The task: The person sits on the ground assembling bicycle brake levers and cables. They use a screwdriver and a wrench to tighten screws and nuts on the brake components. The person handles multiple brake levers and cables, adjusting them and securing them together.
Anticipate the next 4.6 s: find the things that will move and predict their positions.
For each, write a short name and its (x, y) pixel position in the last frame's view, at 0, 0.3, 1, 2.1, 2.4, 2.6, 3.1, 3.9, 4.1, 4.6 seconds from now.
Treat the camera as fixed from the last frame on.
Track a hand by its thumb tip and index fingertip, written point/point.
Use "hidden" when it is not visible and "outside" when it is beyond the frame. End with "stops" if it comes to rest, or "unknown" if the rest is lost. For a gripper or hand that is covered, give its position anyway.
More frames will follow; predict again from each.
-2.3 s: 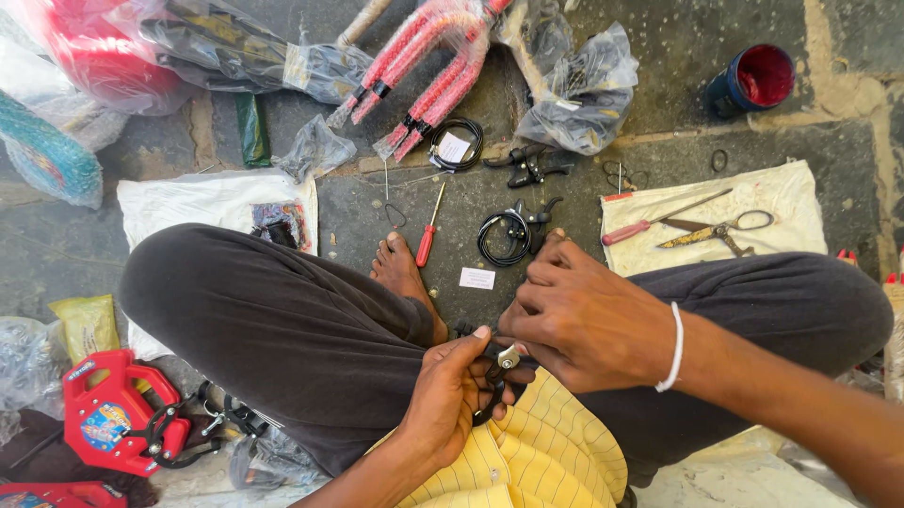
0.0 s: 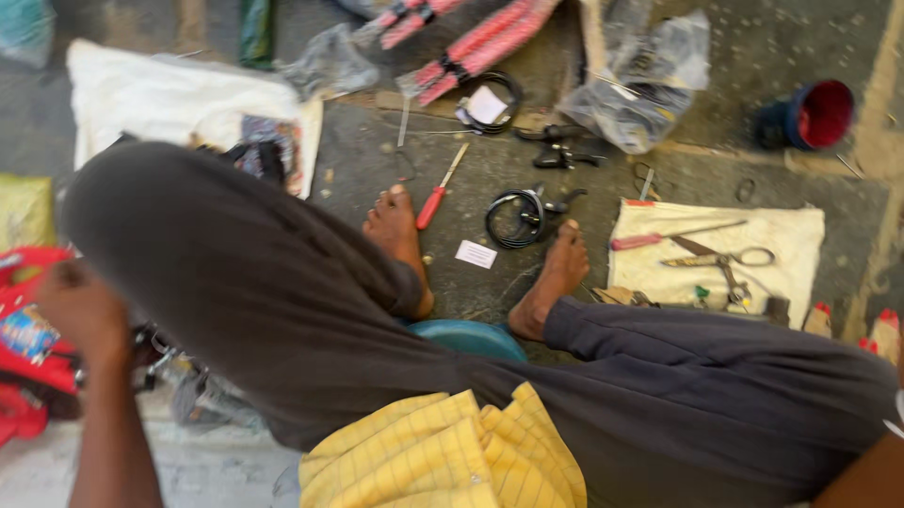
small steel wrench: hidden outside outside hidden hidden (884, 181) outside (898, 180) (809, 212) (645, 206)
coiled black brake cable: (514, 219) (514, 219) (546, 133) (292, 355) (210, 426) (210, 426) hidden hidden hidden hidden
red-handled screwdriver: (439, 190) (439, 190) (439, 190) (439, 190) (439, 190) (439, 190) (492, 177) (532, 195) (564, 200) (564, 200)
left hand: (71, 275)/(68, 264) (298, 129)/(277, 89) (524, 130)/(518, 121) (156, 269)/(122, 277) (167, 406)/(142, 388) (86, 278)/(51, 266) (526, 214)/(519, 187) (522, 198)/(509, 181) (556, 197)/(547, 181) outside

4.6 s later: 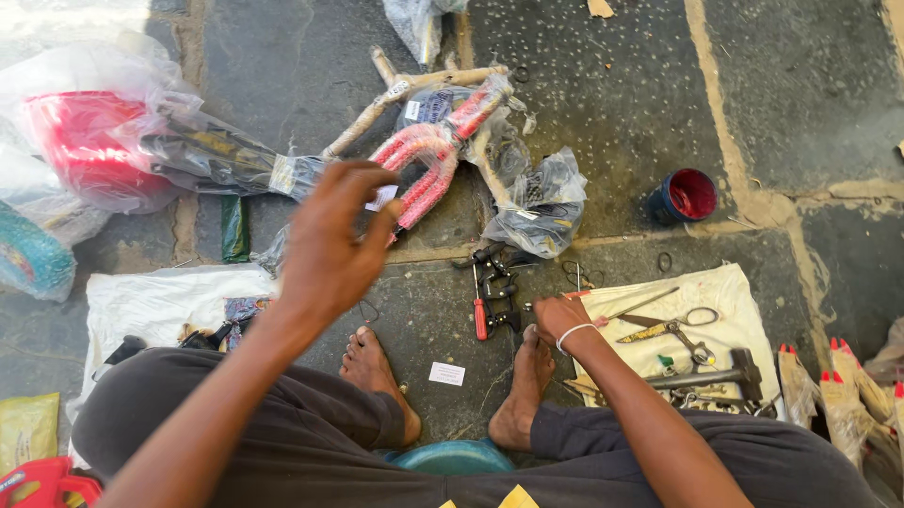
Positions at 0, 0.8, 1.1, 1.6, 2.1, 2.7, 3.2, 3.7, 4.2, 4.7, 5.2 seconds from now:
small steel wrench: (538, 306) (546, 327) stops
red bubble-wrapped bicycle fork: (421, 162) (385, 191) (434, 186) (603, 162) (621, 156) stops
paper-wrapped bicycle frame piece: (400, 87) (400, 87) (400, 87) (400, 87) (383, 89) (463, 169) (395, 117) (274, 205) (262, 209) (276, 188) (287, 177)
clear plastic wrapping film: hidden hidden hidden hidden hidden hidden hidden hidden (550, 268) (591, 212) (519, 245)
left hand: (402, 203)/(395, 175) (346, 306)/(327, 248) (364, 299)/(348, 237) (363, 280)/(353, 241) (363, 124)/(345, 129) (396, 178)/(377, 158) (365, 170)/(337, 87) (179, 152)/(211, 143) (159, 163)/(225, 143) (229, 129)/(258, 118) (280, 131)/(283, 119)
right hand: (539, 321)/(545, 309) (468, 156)/(449, 131) (552, 205)/(551, 178) (611, 261)/(616, 272) (615, 276)/(632, 265) (586, 252)/(600, 240) (523, 281)/(519, 274) (653, 241)/(574, 257) (561, 261)/(547, 271) (641, 205)/(613, 218) (563, 248)/(562, 230)

